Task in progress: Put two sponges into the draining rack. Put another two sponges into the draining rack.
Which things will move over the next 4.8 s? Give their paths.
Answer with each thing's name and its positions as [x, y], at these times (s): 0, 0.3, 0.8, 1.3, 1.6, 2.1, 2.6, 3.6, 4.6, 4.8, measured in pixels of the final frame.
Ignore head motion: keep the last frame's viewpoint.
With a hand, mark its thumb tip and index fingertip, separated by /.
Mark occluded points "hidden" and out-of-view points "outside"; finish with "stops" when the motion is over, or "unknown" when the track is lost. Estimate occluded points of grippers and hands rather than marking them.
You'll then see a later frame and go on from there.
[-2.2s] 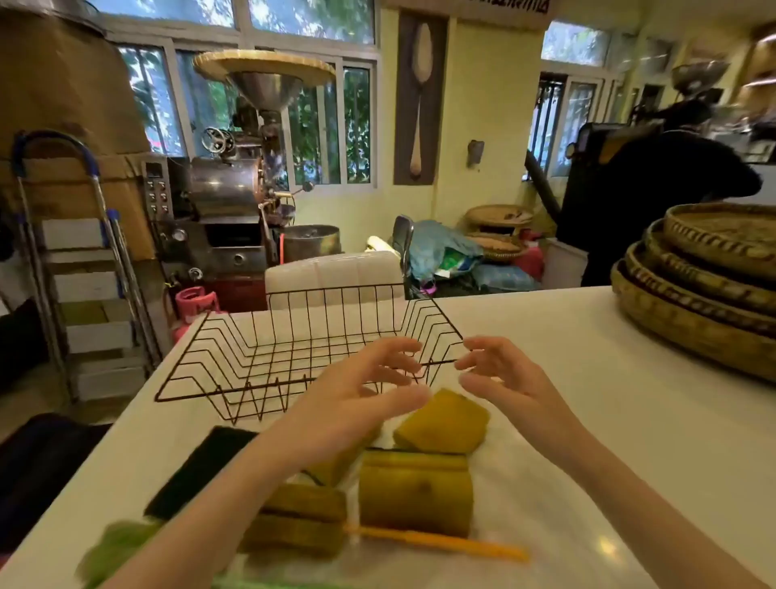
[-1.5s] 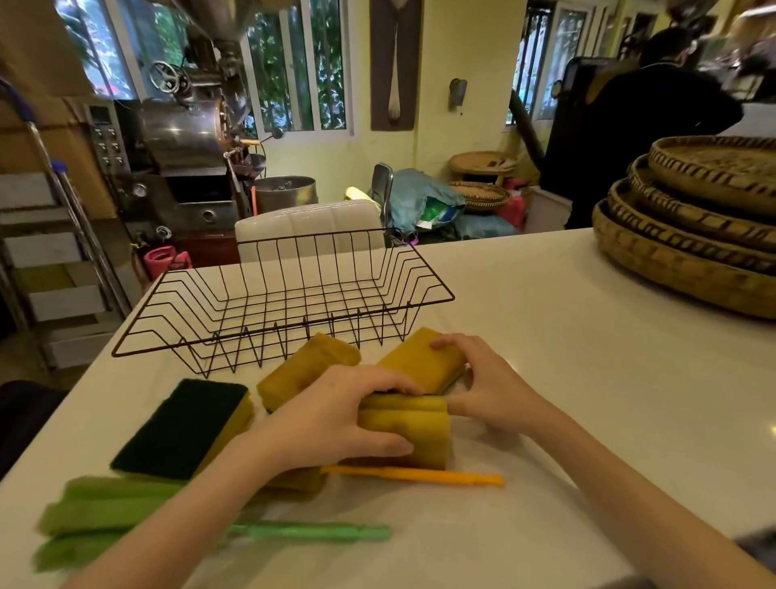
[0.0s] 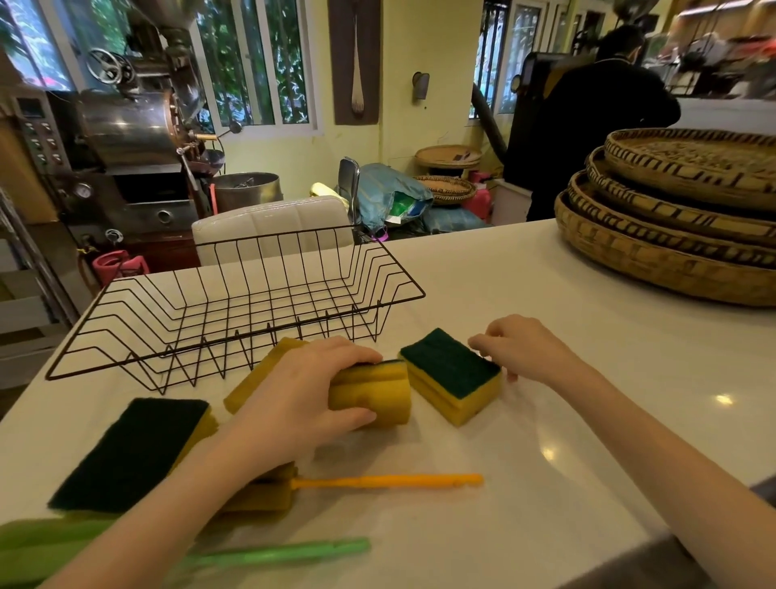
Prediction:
yellow sponge with green scouring pad: [364, 393] [405, 397] [397, 403] [402, 394] [393, 324] [296, 244] [289, 288] [293, 287] [286, 288] [286, 288]
yellow sponge with green scouring pad: [450, 374] [453, 367] [452, 366] [471, 367] [473, 287] [363, 216] [331, 250] [336, 275] stops
stained yellow sponge with green pad: [262, 376] [262, 376] [262, 376] [262, 376] [262, 376] [262, 376] [262, 376] [262, 376] [262, 376] [278, 395]
yellow sponge with dark green pad: [136, 455] [136, 455] [136, 455] [136, 455] [136, 455] [136, 455] [136, 455] [136, 455] [136, 455] [167, 449]
left hand: [387, 408]/[397, 347] [399, 430]/[419, 382] [410, 431]/[435, 373] [401, 424]/[439, 361] [396, 348]/[420, 280] [316, 249]/[304, 204] [316, 278]/[293, 264] [309, 279]/[297, 267] [212, 413]/[227, 354] [203, 429]/[198, 384]
right hand: [468, 338]/[480, 357] [442, 330]/[449, 320] [444, 363]/[431, 334] [468, 389]/[441, 347] [470, 316]/[457, 266] [372, 248]/[361, 199] [333, 271]/[316, 239] [333, 297]/[317, 270] [288, 433]/[264, 367] [282, 446]/[265, 360]

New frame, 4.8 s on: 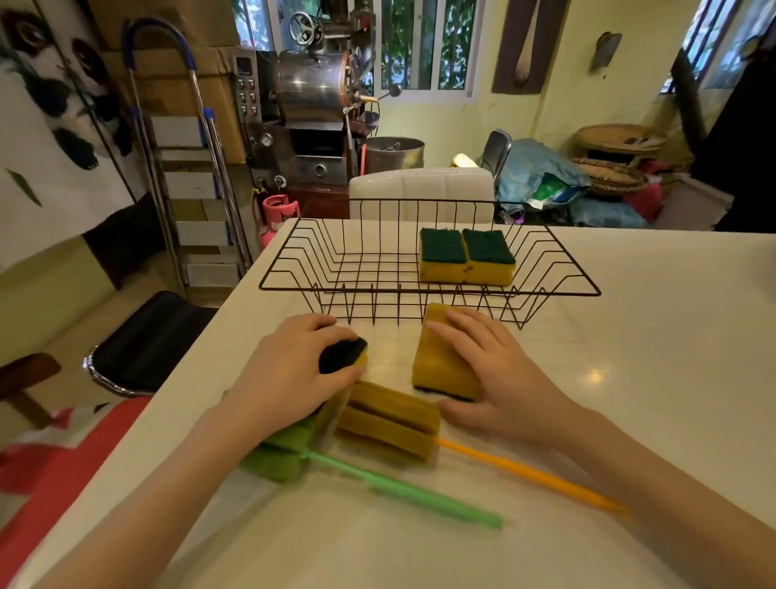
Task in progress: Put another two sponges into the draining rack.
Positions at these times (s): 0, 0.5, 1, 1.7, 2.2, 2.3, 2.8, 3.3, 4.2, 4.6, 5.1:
stained yellow sponge with green pad: [446, 355] [463, 347] [463, 371] [451, 375] [459, 369] [463, 353] [461, 232] [421, 213] [394, 250] stops
yellow sponge with dark green pad: [330, 370] [337, 367] [338, 368] [331, 374] [336, 370] [342, 362] [371, 230] [357, 246] [348, 260] stops
left hand: [369, 364]/[365, 324] [363, 363]/[358, 312] [366, 369]/[359, 316] [339, 394]/[358, 349] [275, 388]/[307, 360] [306, 402]/[340, 354] [359, 255]/[379, 206] [360, 259]/[371, 219] [360, 264]/[373, 233] stops
right hand: [429, 402]/[424, 318] [455, 380]/[445, 323] [476, 317]/[464, 328] [435, 402]/[438, 353] [459, 398]/[440, 347] [471, 379]/[445, 331] [472, 253]/[453, 208] [421, 227]/[410, 191] [391, 263]/[379, 232] [385, 262]/[376, 236] [394, 268]/[376, 240]

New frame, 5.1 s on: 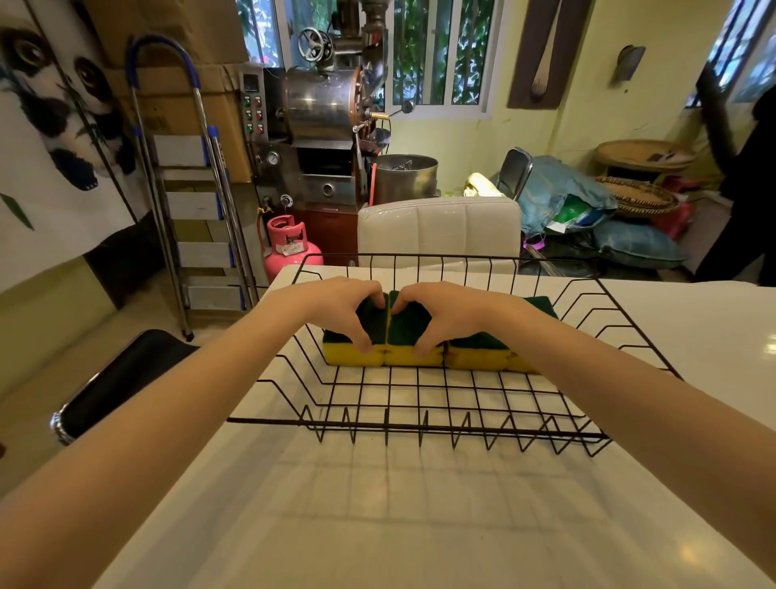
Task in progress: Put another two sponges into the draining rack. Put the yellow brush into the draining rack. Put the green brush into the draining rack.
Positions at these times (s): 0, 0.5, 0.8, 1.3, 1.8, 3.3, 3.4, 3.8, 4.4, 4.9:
yellow sponge brush with orange handle: outside outside outside outside outside [423, 375] [420, 378] stops
left hand: [374, 349]/[386, 307] [426, 373]/[427, 266] [467, 575]/[469, 335] outside outside [365, 386]/[382, 344] [361, 382]/[382, 343] [365, 382]/[379, 342] [343, 513]/[355, 372] outside
right hand: [411, 352]/[389, 310] [430, 355]/[417, 265] [473, 498]/[464, 353] outside outside [472, 385]/[461, 385] [466, 392]/[454, 390] [465, 399]/[447, 391] [358, 529]/[344, 377] outside

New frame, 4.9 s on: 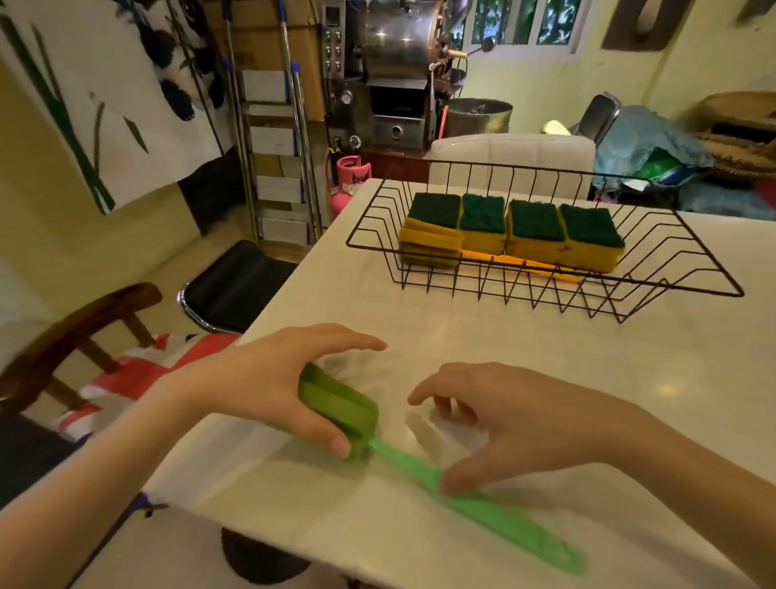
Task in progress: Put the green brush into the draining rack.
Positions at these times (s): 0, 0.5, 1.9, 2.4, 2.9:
green sponge brush with green handle: [406, 461] [435, 419] [594, 133] [534, 229] [530, 282]
left hand: [353, 455]/[399, 349] [396, 411]/[412, 366] [543, 195]/[562, 190] [488, 235]/[503, 235] [493, 264]/[518, 267]
right hand: [427, 485]/[393, 394] [463, 448]/[440, 428] [581, 133]/[579, 123] [594, 244]/[565, 193] [577, 289]/[568, 263]

